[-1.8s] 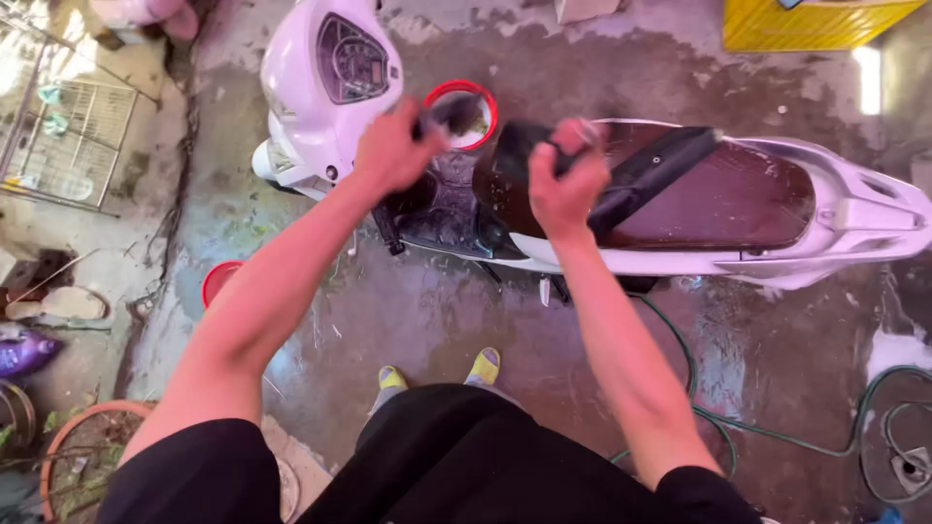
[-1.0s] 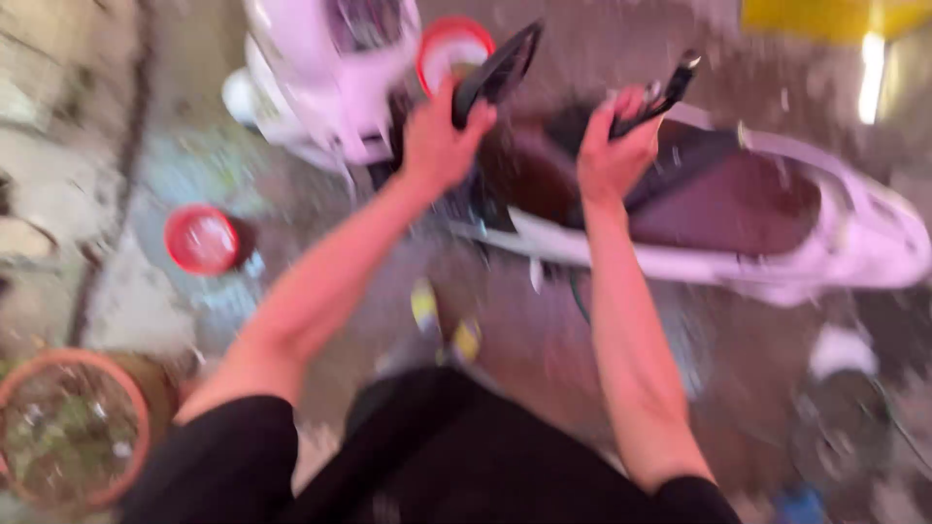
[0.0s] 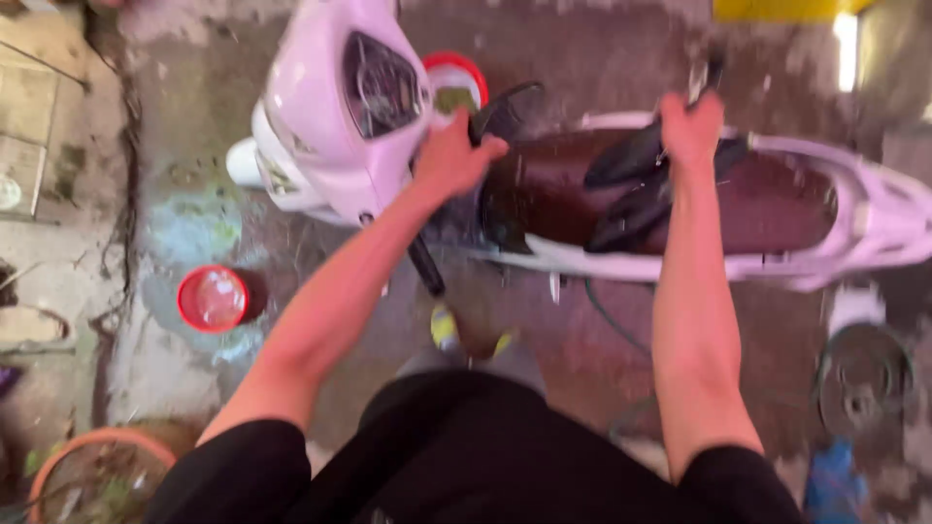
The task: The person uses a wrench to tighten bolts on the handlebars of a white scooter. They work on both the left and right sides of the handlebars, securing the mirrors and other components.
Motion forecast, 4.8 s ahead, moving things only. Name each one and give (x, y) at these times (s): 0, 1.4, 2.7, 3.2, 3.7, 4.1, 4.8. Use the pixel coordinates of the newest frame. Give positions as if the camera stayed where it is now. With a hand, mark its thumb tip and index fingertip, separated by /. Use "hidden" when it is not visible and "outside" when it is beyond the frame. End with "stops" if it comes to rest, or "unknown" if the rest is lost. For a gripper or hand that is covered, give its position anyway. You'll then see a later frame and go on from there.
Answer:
black rearview mirror: (505, 112) (540, 71) (502, 106) (541, 129) (537, 126) (544, 124) (484, 147)
black rearview mirror: (626, 160) (723, 98) (670, 102) (771, 111) (656, 139) (608, 156) (615, 176)
silver combination wrench: hidden hidden (764, 50) (738, 102) (689, 48) (647, 99) (638, 129)
left hand: (497, 126)/(475, 120) (544, 150)/(536, 150) (553, 137)/(539, 148) (508, 171)/(514, 156) (523, 169)/(501, 165) (548, 156)/(535, 157) (494, 174)/(485, 173)
right hand: (667, 84)/(667, 91) (763, 41)/(769, 38) (685, 92)/(676, 97) (743, 75)/(749, 82) (673, 91)/(679, 91) (621, 119)/(626, 121) (630, 131)/(648, 133)

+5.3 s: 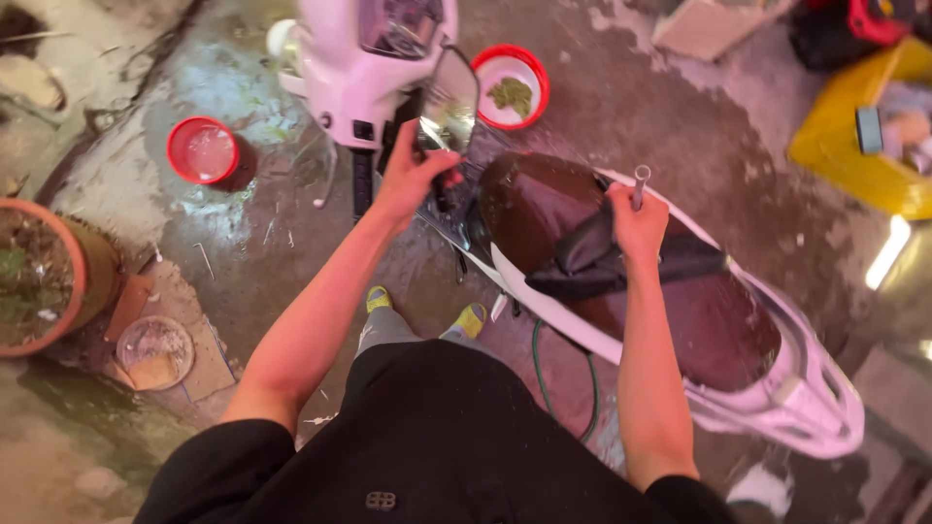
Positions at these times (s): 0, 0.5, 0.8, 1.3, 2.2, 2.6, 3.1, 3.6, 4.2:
black rearview mirror: (447, 105) outside outside outside outside outside outside outside outside
silver combination wrench: (638, 196) outside outside outside outside outside outside outside outside
left hand: (456, 153)/(438, 126) (419, 0)/outside outside outside outside outside outside outside outside
right hand: (608, 187)/(611, 192) outside outside outside outside outside outside outside outside

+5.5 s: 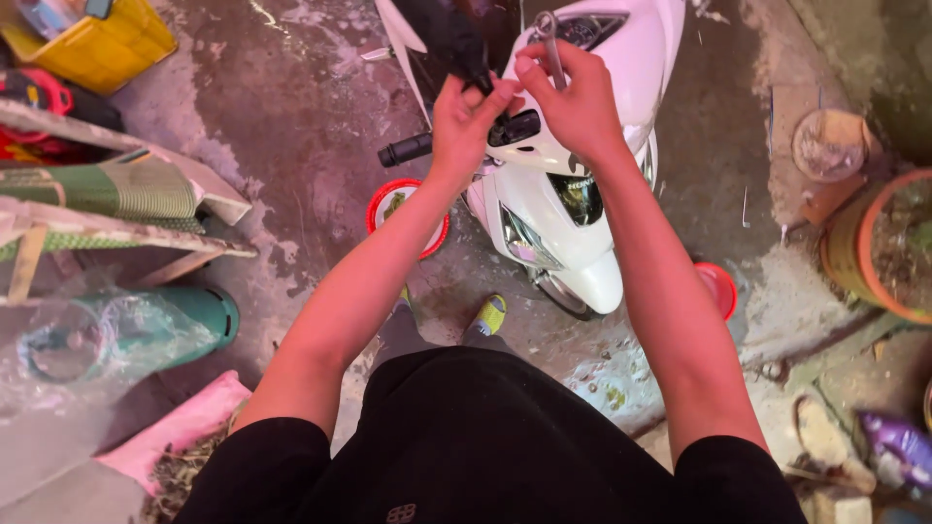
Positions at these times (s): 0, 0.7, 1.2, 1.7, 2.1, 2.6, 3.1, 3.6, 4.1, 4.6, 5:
black rearview mirror: (449, 35) (551, 33) (577, 158) (546, 38) (446, 40) (392, 57) (447, 188) (589, 73) (494, 52) (397, 70) (482, 200)
silver combination wrench: (558, 76) (580, 82) (652, 188) (616, 143) (510, 77) (492, 88) (588, 176) (610, 225) (644, 211) (661, 227) (617, 207)
left hand: (508, 83)/(495, 75) (522, 105)/(527, 107) (514, 130)/(531, 125) (529, 105)/(514, 101) (502, 92)/(473, 98) (486, 121)/(490, 103) (501, 123)/(485, 130) (543, 120)/(530, 144) (510, 79)/(515, 66) (470, 109)/(466, 84) (510, 140)/(516, 141)
right hand: (521, 59)/(519, 62) (588, 0)/(582, 35) (632, 146)/(638, 187) (582, 119)/(585, 123) (466, 91)/(482, 76) (455, 101)/(473, 89) (548, 153)/(553, 145) (610, 185)/(609, 187) (628, 177)/(634, 182) (642, 194)/(644, 196) (600, 167)/(596, 170)

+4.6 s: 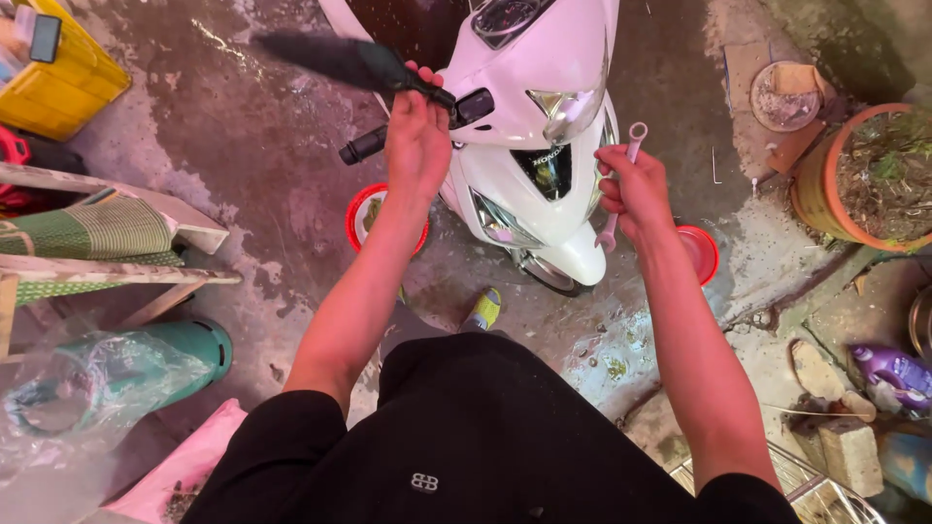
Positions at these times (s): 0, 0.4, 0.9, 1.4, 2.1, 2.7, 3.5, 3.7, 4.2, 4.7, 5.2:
black rearview mirror: (342, 63) (444, 178) (516, 24) (293, 86) (497, 1) (531, 99) (501, 137) (549, 43) (313, 115) (546, 61) (301, 116)
silver combination wrench: (622, 183) (575, 168) (563, 141) (561, 109) (558, 62) (611, 133) (571, 181) (575, 60) (311, 81) (566, 86) (305, 87)
left hand: (420, 92)/(413, 68) (462, 115)/(468, 115) (521, 76)/(523, 74) (430, 92)/(436, 62) (496, 62)/(499, 68) (505, 111)/(502, 95) (485, 127)/(485, 110) (507, 100)/(509, 90) (419, 116)/(411, 110) (507, 108)/(502, 105) (421, 109)/(419, 109)
right hand: (599, 154)/(601, 156) (553, 130)/(550, 135) (594, 94)/(577, 94) (299, 104)/(325, 88) (545, 16)/(545, 9) (546, 120)/(556, 116) (531, 179)/(521, 164) (551, 55)/(563, 81) (284, 92)/(356, 110) (539, 80)/(567, 59) (270, 97)/(351, 102)

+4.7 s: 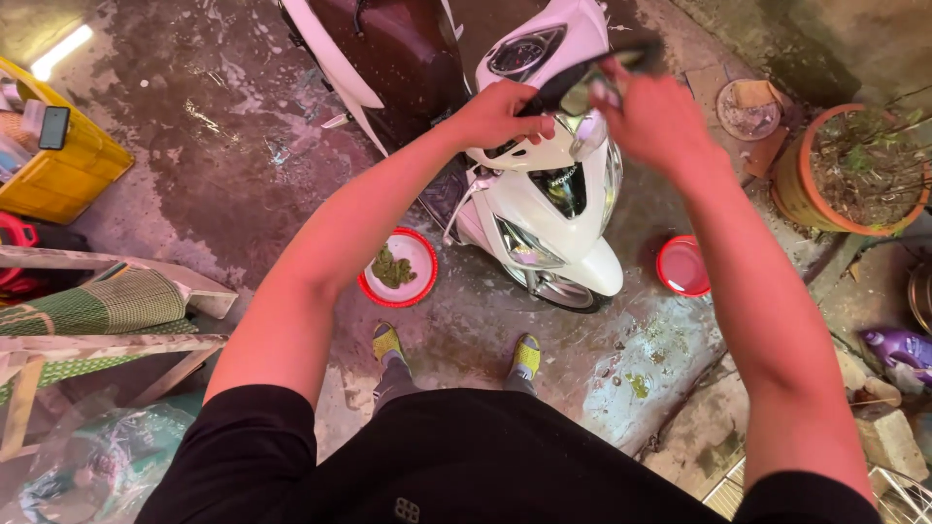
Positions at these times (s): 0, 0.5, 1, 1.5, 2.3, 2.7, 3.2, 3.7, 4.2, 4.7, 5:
black rearview mirror: (590, 79) (371, 150) (605, 105) (483, 57) (397, 75) (422, 144) (423, 140) (419, 140) (411, 140) (412, 141) (410, 147)
silver combination wrench: (615, 96) (384, 121) (674, 147) (583, 109) (426, 44) (448, 104) (550, 191) (576, 160) (553, 163) (553, 158) (547, 162)
left hand: (555, 124)/(545, 124) (474, 134)/(471, 135) (548, 133)/(539, 134) (495, 99)/(504, 103) (493, 122)/(461, 137) (499, 127)/(496, 125) (509, 132)/(516, 129) (508, 133)/(508, 124) (501, 152)/(486, 125) (506, 151)/(487, 121) (504, 167)/(486, 130)
right hand: (590, 93)/(611, 74) (355, 132)/(423, 131) (610, 125)/(632, 147) (472, 29)/(494, 8) (431, 90)/(440, 67) (462, 138)/(417, 127) (538, 166)/(525, 168) (588, 134)/(580, 140) (581, 163)/(576, 170) (575, 156)/(579, 163) (570, 155)/(574, 161)

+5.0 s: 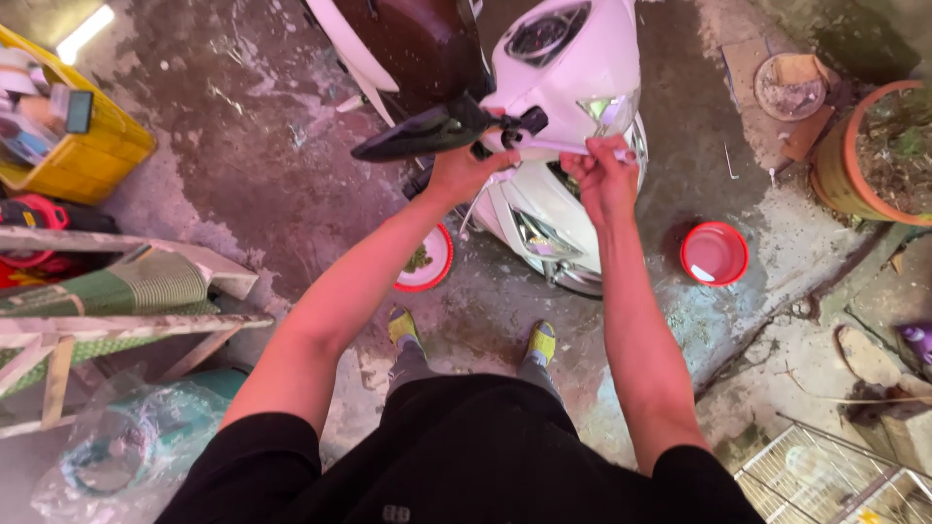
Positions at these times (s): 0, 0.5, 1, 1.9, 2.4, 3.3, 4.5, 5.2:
black rearview mirror: (422, 132) (426, 133) (452, 139) (497, 160) (531, 127) (530, 138) (521, 136) (522, 136)
silver combination wrench: (568, 148) (570, 147) (591, 139) (606, 105) (606, 199) (622, 106) (674, 110) (648, 125)
left hand: (521, 154)/(504, 113) (524, 144)/(495, 107) (514, 155)/(518, 107) (549, 135)/(558, 131) (595, 105)/(599, 103) (596, 113)/(600, 110) (584, 112)/(594, 107) (588, 111)/(595, 106)
right hand: (594, 140)/(597, 148) (595, 136)/(593, 137) (644, 99)/(627, 109) (629, 63)/(632, 71) (670, 187)/(655, 188) (654, 49)/(649, 59) (725, 72)/(672, 103) (684, 94)/(663, 114)

